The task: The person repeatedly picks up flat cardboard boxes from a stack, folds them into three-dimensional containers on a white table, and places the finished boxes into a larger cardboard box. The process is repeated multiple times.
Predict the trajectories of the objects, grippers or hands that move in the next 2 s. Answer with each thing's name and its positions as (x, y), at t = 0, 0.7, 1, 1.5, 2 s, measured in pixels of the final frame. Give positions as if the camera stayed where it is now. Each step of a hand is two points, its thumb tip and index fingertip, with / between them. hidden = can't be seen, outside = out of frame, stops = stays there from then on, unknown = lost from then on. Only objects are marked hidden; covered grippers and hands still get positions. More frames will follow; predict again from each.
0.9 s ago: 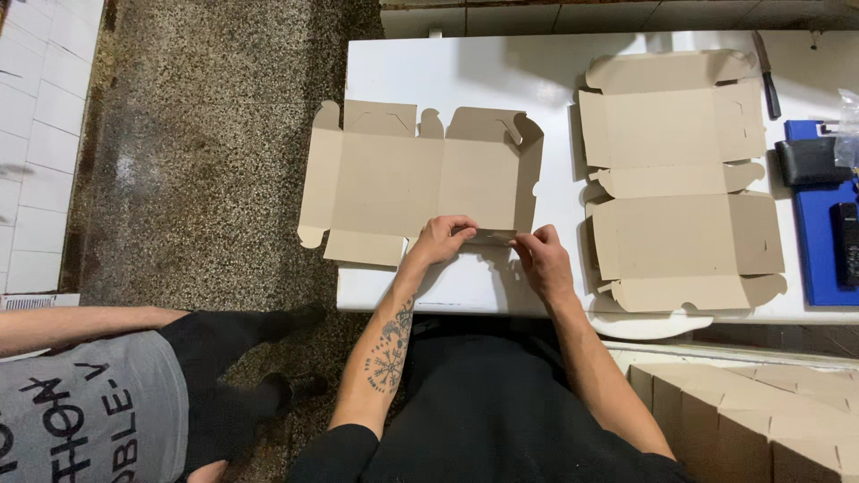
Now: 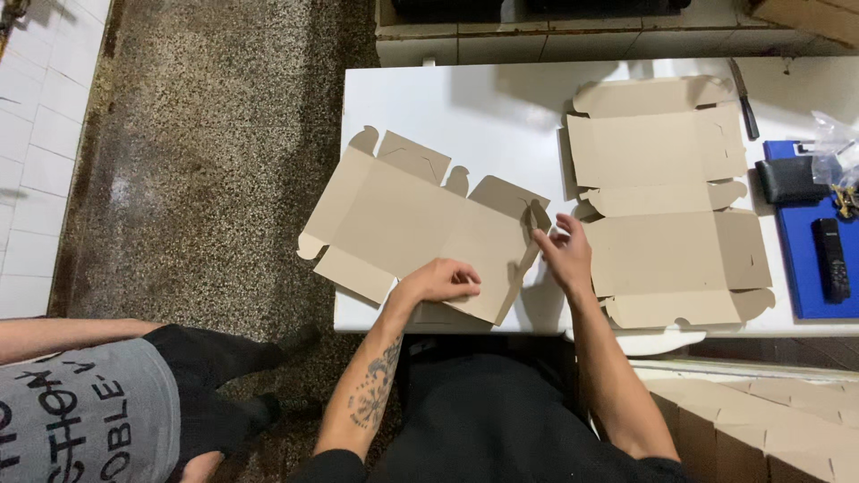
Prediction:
brown die-cut cardboard box blank: (427, 228) (427, 230) (420, 217) (422, 202) (427, 200)
left hand: (477, 294)/(479, 286) (493, 208)/(503, 200) (496, 217)/(504, 211) (504, 225)/(508, 220) (519, 231)/(516, 225)
right hand: (529, 231)/(557, 216) (566, 231)/(569, 228) (538, 240)/(537, 237) (526, 249)/(525, 247) (528, 253)/(526, 249)

